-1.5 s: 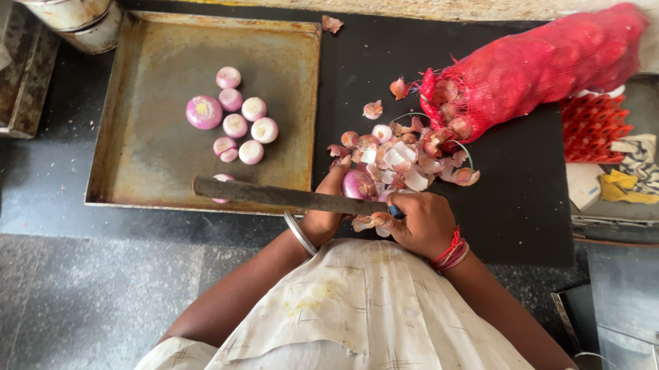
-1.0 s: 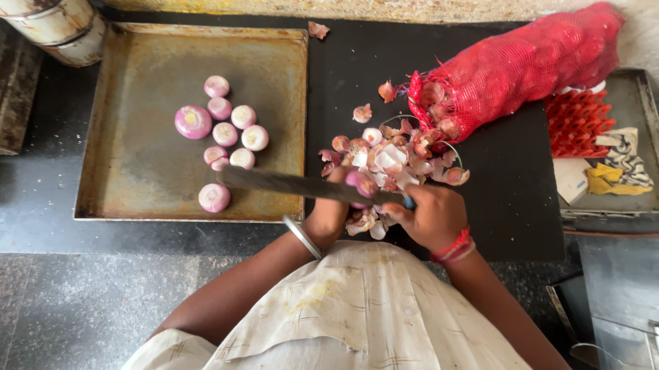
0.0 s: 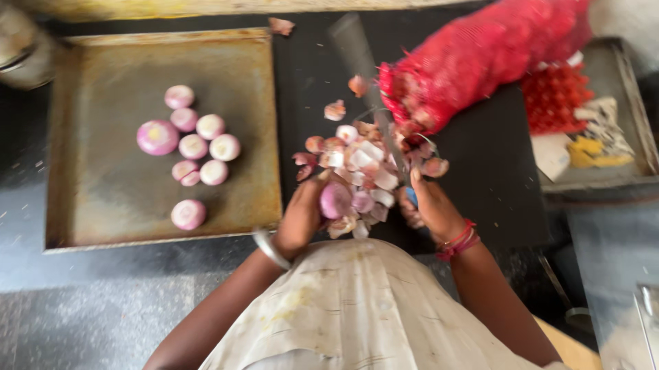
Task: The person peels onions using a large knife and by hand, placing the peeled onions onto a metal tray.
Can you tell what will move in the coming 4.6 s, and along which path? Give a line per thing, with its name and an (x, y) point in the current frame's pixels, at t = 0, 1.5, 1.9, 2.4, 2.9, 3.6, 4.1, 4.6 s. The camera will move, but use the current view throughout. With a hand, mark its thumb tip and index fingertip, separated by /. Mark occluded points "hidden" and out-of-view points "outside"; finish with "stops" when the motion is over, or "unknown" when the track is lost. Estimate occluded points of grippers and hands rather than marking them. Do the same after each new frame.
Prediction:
large knife with blue handle: (383, 123) (301, 199) (296, 206) (317, 212) (313, 211) (340, 202) (379, 126) (390, 122)
purple onion: (336, 200) (328, 185) (338, 189) (320, 189) (341, 194) (326, 195) (349, 205) (354, 200)
left hand: (327, 182)/(339, 179) (319, 174)/(333, 166) (341, 193)/(335, 168) (320, 192)/(317, 172) (331, 190)/(334, 177) (314, 172)/(334, 194) (338, 181)/(363, 198) (368, 227)/(363, 187)
right hand: (416, 170)/(411, 208) (365, 217)/(385, 216) (360, 217)/(382, 214) (374, 227)/(394, 222) (372, 227)/(395, 222) (385, 221)/(414, 221) (404, 175)/(403, 217) (412, 176)/(399, 219)

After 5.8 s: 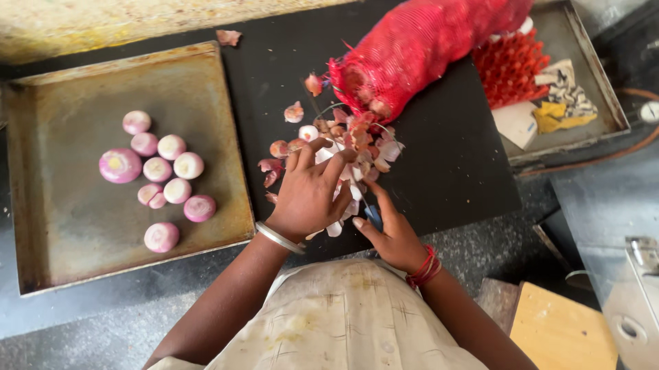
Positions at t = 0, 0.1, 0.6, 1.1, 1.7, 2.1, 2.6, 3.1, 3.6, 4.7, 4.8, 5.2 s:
large knife with blue handle: (350, 177) (352, 182) (367, 177) (474, 117) (465, 128) (450, 133) (354, 132) (313, 122) (285, 128) (301, 120) (294, 122) (276, 129)
onion with brownish outer skin: hidden hidden hidden hidden hidden (339, 118) (312, 175) (318, 203) (323, 210) (325, 206) (324, 206) (320, 209)
left hand: (346, 186)/(352, 152) (350, 182)/(358, 150) (358, 165)/(364, 141) (381, 106)/(383, 103) (421, 70)/(418, 37) (347, 141)/(330, 100) (306, 185)/(309, 158) (334, 226)/(318, 173) (333, 232)/(325, 188) (328, 226)/(323, 184) (327, 227)/(322, 187) (325, 231)/(319, 195)
right hand: (357, 219)/(368, 178) (358, 220)/(368, 178) (371, 220)/(384, 182) (436, 185)/(451, 162) (434, 191)/(452, 166) (424, 202)/(443, 172) (358, 221)/(372, 181) (331, 216)/(329, 189) (342, 215)/(330, 194) (346, 212)/(334, 189) (346, 214)/(339, 195) (342, 213)/(333, 197)

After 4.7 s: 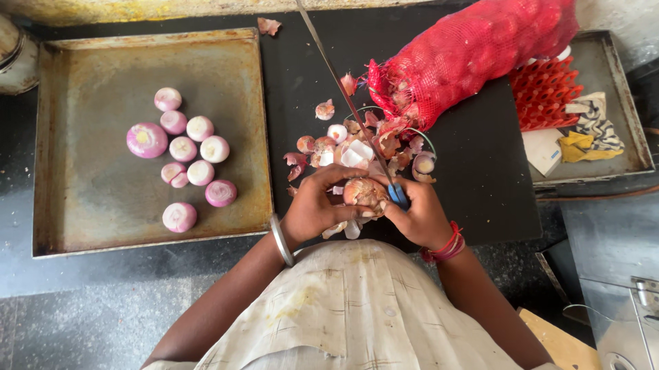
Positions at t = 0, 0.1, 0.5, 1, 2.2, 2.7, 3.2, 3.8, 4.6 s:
large knife with blue handle: (353, 111) (346, 112) (328, 116) (404, 107) (326, 118) (361, 111) (382, 112) (365, 109) (346, 119)
onion with brownish outer skin: (364, 194) (363, 195) (359, 196) (343, 184) (355, 201) (354, 197) (345, 191) (353, 196) (356, 197)
left hand: (366, 213)/(366, 173) (366, 214)/(364, 176) (362, 217)/(360, 183) (336, 190)/(355, 157) (366, 226)/(360, 152) (361, 216)/(343, 131) (359, 215)/(342, 147) (365, 221)/(373, 181) (348, 214)/(355, 180)
right hand: (383, 203)/(373, 180) (383, 205)/(378, 187) (378, 204)/(372, 187) (396, 190)/(387, 175) (375, 208)/(362, 189) (378, 201)/(365, 184) (373, 199)/(367, 183) (378, 197)/(370, 182) (371, 212)/(370, 186)

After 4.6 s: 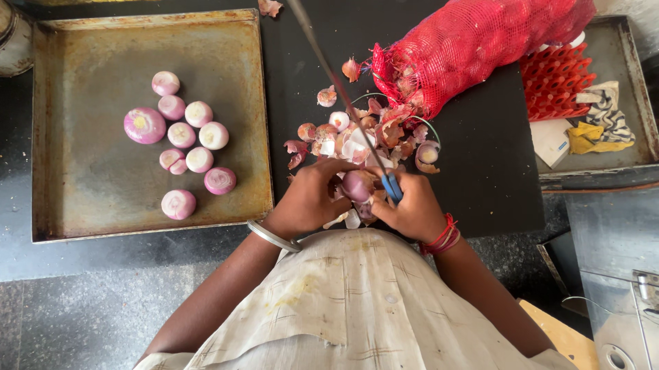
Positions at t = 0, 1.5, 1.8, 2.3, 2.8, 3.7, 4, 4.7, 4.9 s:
large knife with blue handle: (348, 105) (402, 92) (351, 103) (424, 126) (374, 102) (291, 166) (299, 150) (293, 160) (292, 160)
onion with brownish outer skin: (357, 186) (343, 166) (352, 186) (353, 177) (346, 172) (328, 169) stops
left hand: (349, 203)/(357, 168) (335, 191)/(351, 149) (354, 207)/(360, 167) (355, 199)/(361, 147) (337, 165)/(350, 163) (314, 152)/(335, 174) (314, 152)/(334, 168) (317, 153)/(339, 169) (315, 152)/(338, 165)
right hand: (372, 201)/(372, 175) (386, 178)/(390, 154) (370, 195)/(375, 174) (397, 175)/(394, 163) (376, 190)/(384, 191) (360, 205)/(374, 215) (371, 196)/(385, 224) (361, 202)/(370, 214) (360, 203)/(366, 211)

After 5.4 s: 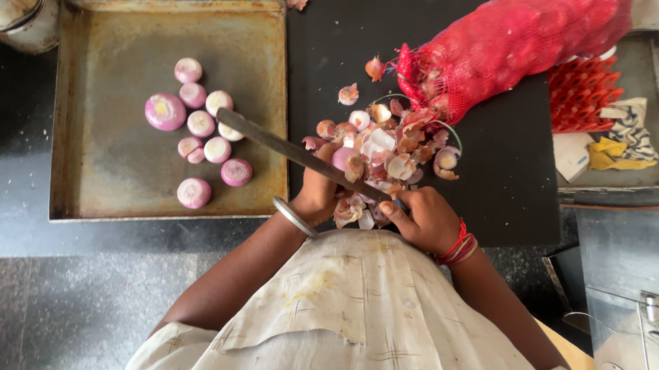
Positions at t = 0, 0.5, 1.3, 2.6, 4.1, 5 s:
large knife with blue handle: (314, 162) (319, 159) (332, 151) (365, 96) (312, 170) (325, 173)
onion with brownish outer skin: (347, 162) (339, 159) (336, 163) (367, 169) (342, 164) (333, 157)
left hand: (336, 144)/(353, 160) (318, 139)/(350, 155) (313, 137)/(337, 154) (360, 156)/(368, 145) (328, 144)/(350, 150) (342, 153)/(343, 149)
right hand: (381, 205)/(395, 212) (386, 200)/(397, 197) (395, 191)/(403, 193) (422, 184)/(422, 210) (381, 206)/(393, 211) (387, 205)/(399, 194)

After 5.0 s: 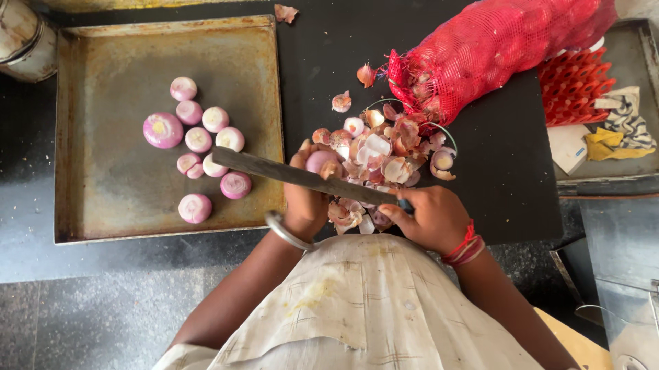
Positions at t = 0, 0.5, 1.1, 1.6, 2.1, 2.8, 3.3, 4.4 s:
large knife with blue handle: (317, 182) (301, 175) (363, 147) (381, 123) (375, 110) (383, 116) (405, 129) (418, 108)
onion with brownish outer skin: (323, 166) (351, 172) (320, 171) (336, 173) (352, 174) (369, 185) (377, 189) (368, 191)
left hand: (332, 162)/(333, 157) (358, 169)/(357, 165) (299, 154)/(325, 156) (318, 146)/(344, 166) (348, 179)/(357, 151) (366, 199)/(358, 180) (384, 215)/(383, 169) (373, 214)/(369, 165)
right hand: (380, 211)/(392, 198) (375, 206)/(397, 197) (407, 183)/(431, 190) (423, 177)/(412, 217) (413, 181)/(394, 211) (412, 206)/(398, 231) (414, 218)/(392, 237) (385, 206)/(388, 180)

